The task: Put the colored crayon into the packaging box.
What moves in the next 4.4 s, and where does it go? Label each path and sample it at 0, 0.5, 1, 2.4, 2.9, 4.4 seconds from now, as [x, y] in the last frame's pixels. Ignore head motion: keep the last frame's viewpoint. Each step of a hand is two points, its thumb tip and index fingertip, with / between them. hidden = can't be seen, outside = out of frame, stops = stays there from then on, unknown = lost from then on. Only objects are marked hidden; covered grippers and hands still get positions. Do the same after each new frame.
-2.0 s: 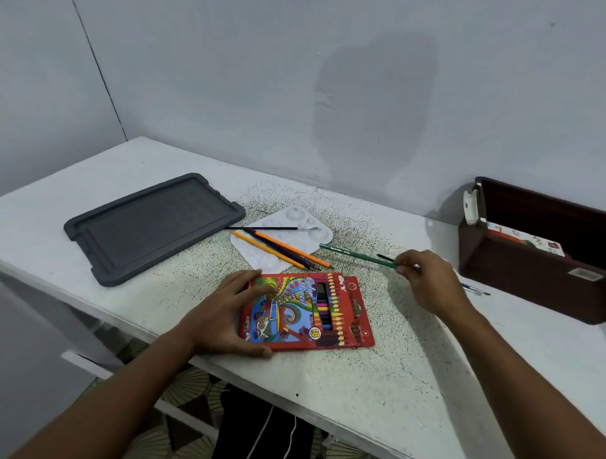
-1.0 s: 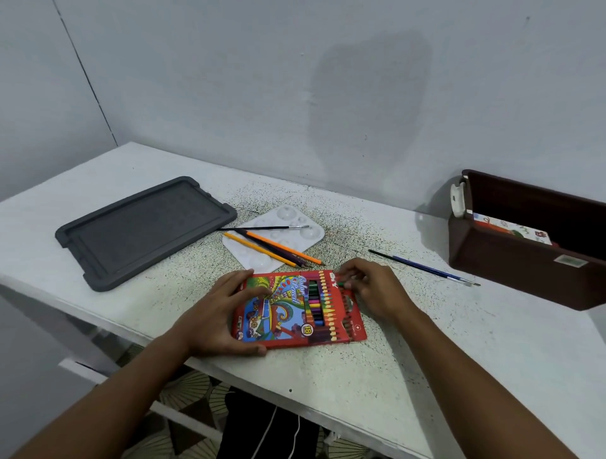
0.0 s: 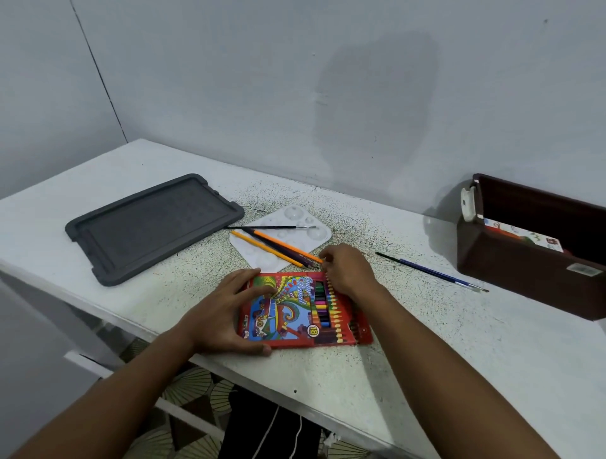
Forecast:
orange colored pencil: [291, 248] [309, 245] [389, 284] hidden hidden hidden
maroon colored pencil: [280, 248] [280, 248] [280, 248] [280, 248] [279, 246] [356, 278]
right hand: [325, 260]/[320, 254] [352, 254]/[344, 254] [435, 292]/[426, 289] [356, 279]/[339, 272] [310, 260]/[307, 255] [377, 278]/[361, 273]

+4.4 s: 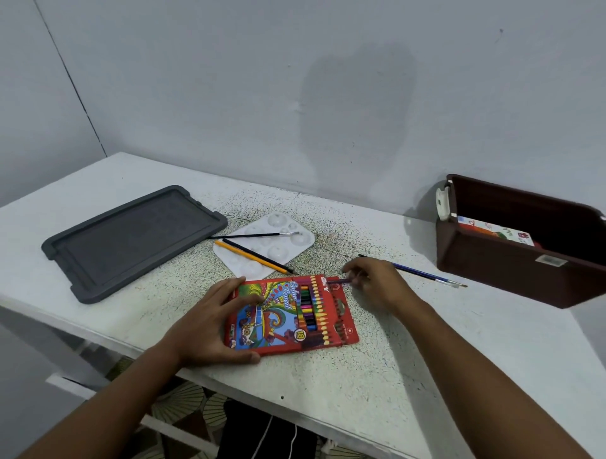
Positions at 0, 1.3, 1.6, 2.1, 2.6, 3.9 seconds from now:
dark navy colored pencil: [259, 256] [259, 254] [309, 242] [367, 287] [370, 286] hidden
right hand: [360, 280]/[344, 276] [297, 267]/[290, 267] [350, 255]/[340, 251] [410, 292]/[399, 291] [415, 291]/[402, 289] [285, 265]/[284, 259]

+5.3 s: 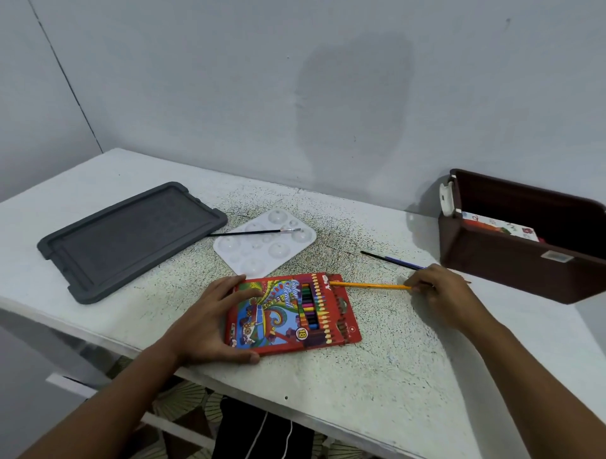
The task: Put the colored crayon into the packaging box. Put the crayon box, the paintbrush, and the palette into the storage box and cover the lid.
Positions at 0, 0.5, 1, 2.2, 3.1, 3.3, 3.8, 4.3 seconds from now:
red colored pencil box: [292, 313] [289, 315] [291, 317] [291, 326] [349, 252] [354, 264] [368, 246] [474, 174]
left hand: [258, 356]/[262, 290] [259, 356]/[263, 288] [256, 356]/[259, 291] [291, 302]/[291, 280] [360, 247]/[357, 227] [365, 245]/[363, 230] [367, 214]/[366, 202] [429, 153]/[417, 138]
right hand: [420, 291]/[406, 289] [418, 287]/[406, 285] [416, 284]/[400, 280] [338, 288]/[326, 278] [407, 242]/[409, 222] [410, 244]/[418, 216] [416, 190]/[415, 181] [553, 124]/[584, 109]

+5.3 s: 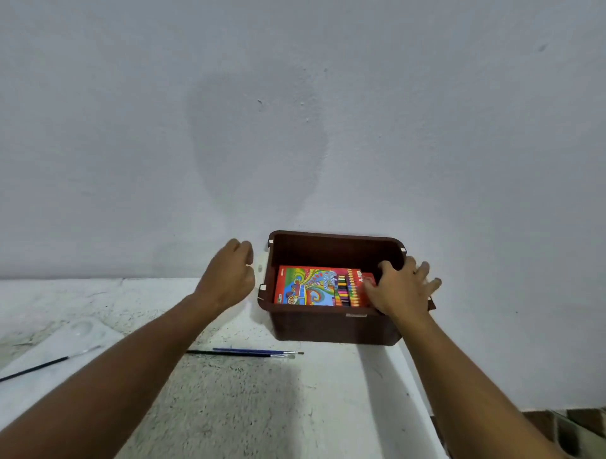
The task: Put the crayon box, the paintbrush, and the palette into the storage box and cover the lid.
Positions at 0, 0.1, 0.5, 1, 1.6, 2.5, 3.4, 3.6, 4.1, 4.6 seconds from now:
red colored pencil box: [324, 289] [208, 320] stops
pair of blue paintbrushes: [246, 352] [246, 352] [253, 358] [235, 365] [63, 337] [65, 346] [240, 284] hidden hidden hidden
white paint palette: [52, 367] [52, 367] [52, 367] [52, 367] [52, 367] [52, 367] [52, 367] [52, 367] [56, 390] [43, 372]
brown storage box: [339, 292] [339, 292] [335, 294] [311, 303] [241, 322] [184, 332] [188, 328] [183, 330] [163, 339] [147, 348]
left hand: [244, 264]/[248, 264] [239, 301]/[241, 299] [247, 356]/[253, 350] [227, 356]/[234, 354] [44, 340]/[62, 336] [45, 348]/[59, 349] [226, 278]/[238, 276] [212, 277]/[228, 267] [91, 377]/[91, 332] [76, 394]/[93, 338]
right hand: [364, 280]/[382, 271] [360, 288]/[380, 272] [355, 294]/[381, 273] [337, 303]/[366, 281] [281, 316]/[313, 288] [246, 318]/[280, 290] [248, 320]/[277, 307] [244, 321]/[275, 307] [247, 321]/[280, 308] [243, 324]/[274, 314]

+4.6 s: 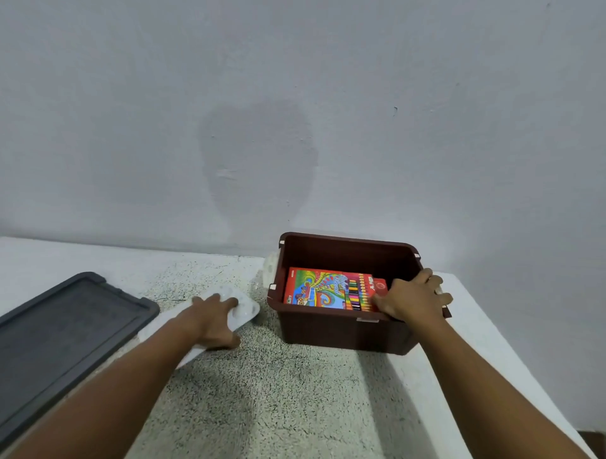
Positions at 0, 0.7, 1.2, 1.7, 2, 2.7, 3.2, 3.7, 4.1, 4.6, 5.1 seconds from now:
white paint palette: [199, 325] [333, 245] [341, 287] [314, 293] [314, 293] [314, 293] [314, 293] [314, 293] [314, 293] [314, 293] hidden
gray plastic lid: [59, 344] [59, 344] [59, 344] [59, 344] [38, 348] [18, 335] [140, 256] [295, 278] [292, 282] [298, 245] [305, 282]
brown storage box: [351, 295] [389, 289] [401, 286] [376, 293] [337, 307] [288, 321] [306, 342] stops
left hand: [238, 342]/[234, 301] [343, 255]/[364, 229] [362, 306]/[365, 289] [295, 251]/[299, 252] [172, 304]/[169, 295] [147, 292]/[151, 299] [294, 234]/[292, 232] [369, 296]/[373, 287] [250, 253]/[233, 234] [238, 212]/[234, 208] [239, 252]/[236, 257]
right hand: [371, 298]/[393, 292] [428, 273]/[431, 274] [422, 273]/[426, 274] [417, 272]/[419, 272] [403, 275]/[405, 274] [387, 275]/[389, 275] [414, 269]/[402, 277] [397, 251]/[400, 258] [361, 275]/[377, 272] [394, 232]/[393, 248] [385, 268]/[390, 265]

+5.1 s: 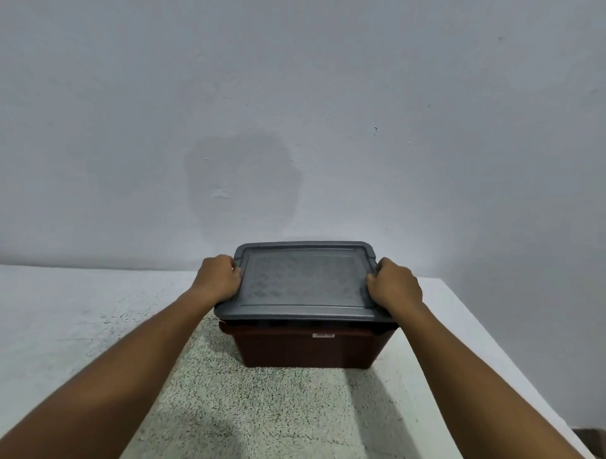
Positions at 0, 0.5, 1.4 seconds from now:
left hand: [236, 265]/[233, 271] [241, 271]/[237, 282] [249, 284]/[249, 282]
right hand: [375, 273]/[380, 270] [380, 282]/[382, 278] [366, 284]/[374, 275]

